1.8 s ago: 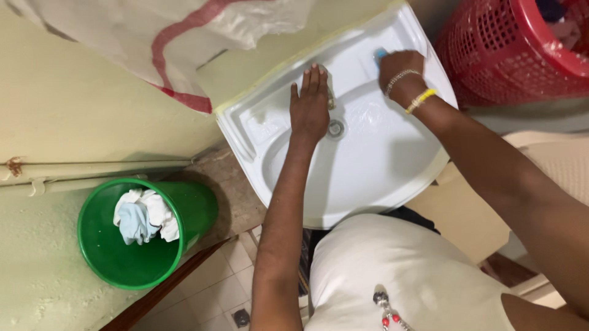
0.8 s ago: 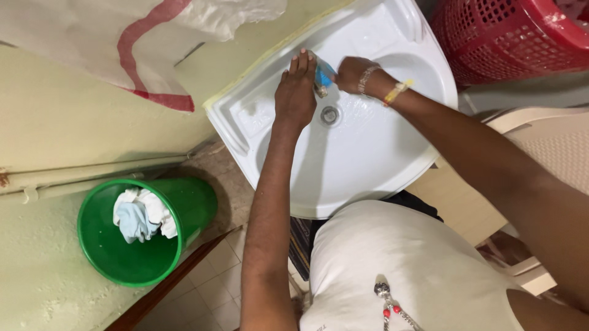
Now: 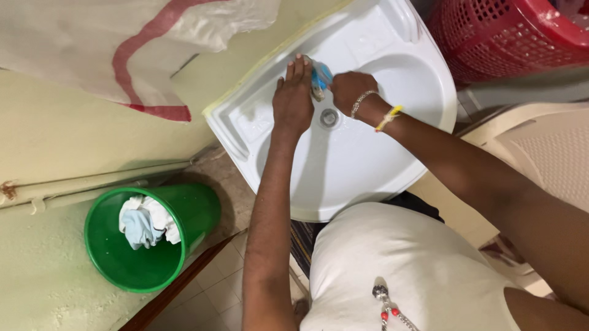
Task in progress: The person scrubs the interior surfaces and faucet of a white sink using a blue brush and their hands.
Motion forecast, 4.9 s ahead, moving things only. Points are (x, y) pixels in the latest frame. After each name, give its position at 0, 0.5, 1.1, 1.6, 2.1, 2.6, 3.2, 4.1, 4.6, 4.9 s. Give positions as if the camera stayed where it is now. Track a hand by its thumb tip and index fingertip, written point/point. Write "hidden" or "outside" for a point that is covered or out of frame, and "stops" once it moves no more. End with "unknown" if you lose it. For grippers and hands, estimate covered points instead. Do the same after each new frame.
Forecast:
blue scrub brush: (325, 77) (390, 40) (391, 37) (316, 59) (347, 98) (298, 129) (301, 88) (303, 94) (241, 119) (291, 77)
left hand: (298, 91)/(306, 60) (292, 96)/(304, 60) (291, 97)/(302, 59) (295, 94)/(302, 59) (307, 111)/(297, 93) (310, 134)/(318, 134) (304, 97)/(306, 103) (308, 112)/(310, 115) (246, 138)/(242, 136) (297, 95)/(295, 97)
right hand: (334, 88)/(339, 92) (403, 60)/(405, 65) (403, 57)/(406, 60) (331, 66)/(334, 64) (356, 106)/(360, 106) (332, 140)/(330, 115) (335, 81)/(305, 66) (329, 87)/(305, 69) (332, 83)/(307, 62) (327, 86)/(303, 65)

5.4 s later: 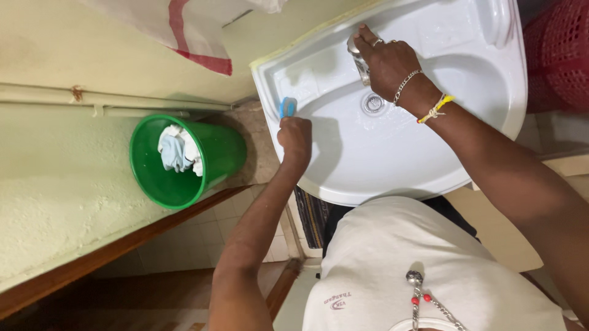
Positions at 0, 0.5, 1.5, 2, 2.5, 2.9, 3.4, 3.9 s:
blue scrub brush: (288, 110) (297, 85) (309, 103) (295, 81) (297, 85) (303, 87) (318, 90) (317, 88)
left hand: (294, 125)/(294, 125) (304, 108)/(306, 111) (317, 124)/(318, 122) (305, 103)/(311, 108) (309, 103)/(314, 101) (312, 106)/(315, 108) (322, 110)/(325, 107) (320, 110)/(322, 110)
right hand: (376, 68)/(359, 37) (388, 74)/(371, 46) (394, 72)/(378, 39) (389, 73)/(375, 38) (384, 76)/(370, 44) (380, 75)/(365, 40) (382, 79)/(367, 43) (382, 83)/(368, 44)

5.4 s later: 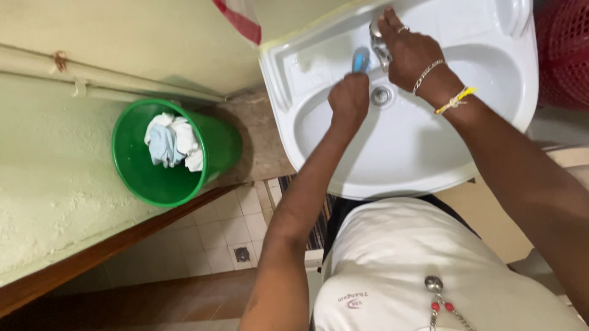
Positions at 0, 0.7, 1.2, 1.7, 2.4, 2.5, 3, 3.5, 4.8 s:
blue scrub brush: (359, 64) (348, 69) (343, 67) (360, 63) (302, 77) (335, 79) (301, 103) (291, 65) (292, 82)
left hand: (356, 87)/(358, 89) (348, 87)/(350, 90) (342, 85)/(344, 86) (358, 86)/(362, 88) (310, 96)/(311, 96) (333, 96)/(335, 97) (305, 115)/(308, 117) (292, 85)/(293, 86) (297, 94)/(301, 99)

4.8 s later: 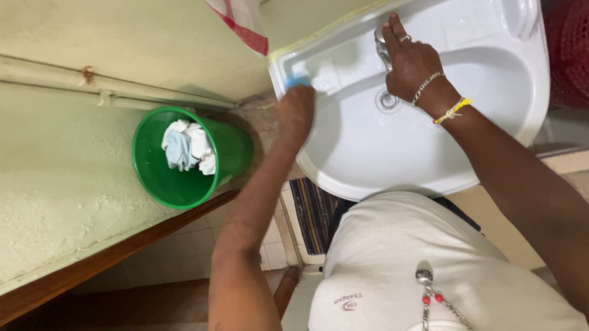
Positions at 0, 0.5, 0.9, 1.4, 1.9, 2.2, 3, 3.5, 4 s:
blue scrub brush: (297, 84) (306, 92) (326, 83) (367, 108) (402, 61) (396, 71) (409, 18) (401, 23) (395, 30)
left hand: (302, 95)/(306, 100) (305, 106)/(304, 104) (324, 101)/(325, 102) (367, 129)/(359, 123) (363, 80)/(376, 41) (364, 65)/(383, 33) (374, 69)/(377, 35) (372, 69)/(379, 34) (370, 70)/(374, 36)
right hand: (400, 72)/(388, 25) (402, 75)/(391, 28) (401, 73)/(389, 29) (373, 118)/(368, 130) (413, 61)/(415, 78) (406, 71)/(415, 85) (422, 24)/(425, 15) (418, 30)/(425, 19) (416, 35)/(417, 32)

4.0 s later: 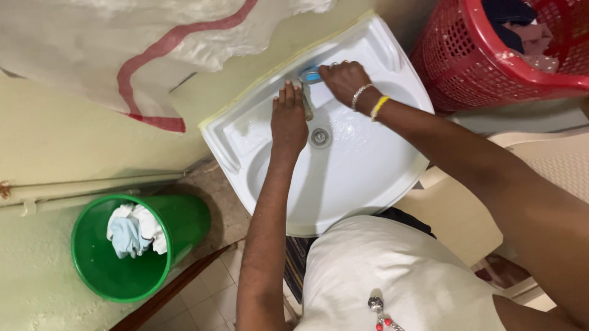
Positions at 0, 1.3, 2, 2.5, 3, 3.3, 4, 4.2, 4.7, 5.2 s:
blue scrub brush: (313, 75) (315, 81) (370, 74) (317, 91) (321, 103) (321, 105) (348, 76) (349, 80) (350, 108) (309, 129)
left hand: (300, 114)/(295, 86) (297, 111)/(301, 84) (294, 109)/(302, 82) (298, 107)/(303, 80) (298, 104)/(303, 80) (291, 99)/(304, 88) (294, 103)/(303, 85) stops
right hand: (332, 76)/(332, 74) (330, 88)/(331, 88) (385, 86)/(385, 89) (318, 92)/(336, 99) (326, 107)/(340, 112) (332, 113)/(341, 117) (356, 84)/(357, 87) (365, 87)/(366, 88) (358, 110)/(357, 121) (315, 135)/(319, 136)

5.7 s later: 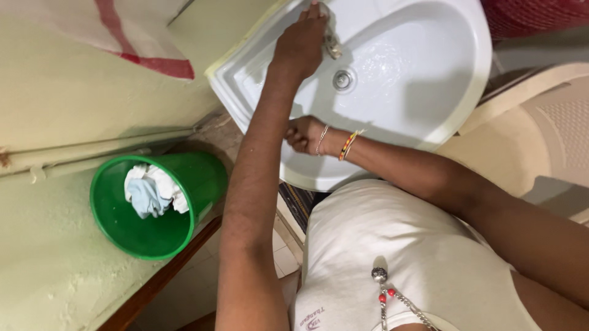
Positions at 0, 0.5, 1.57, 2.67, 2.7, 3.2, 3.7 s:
blue scrub brush: (306, 98) (294, 119) (365, 50) (337, 135) (323, 142) (301, 86) hidden
left hand: (309, 41)/(322, 19) (309, 46)/(322, 16) (302, 43)/(316, 18) (306, 39)/(317, 22) (308, 37)/(319, 22) (310, 34)/(317, 29) (313, 33)/(321, 24)
right hand: (295, 117)/(297, 118) (309, 106)/(308, 105) (379, 60)/(373, 57) (354, 130)/(356, 131) (340, 140)/(343, 139) (296, 106)/(296, 105) (276, 126)/(280, 130)

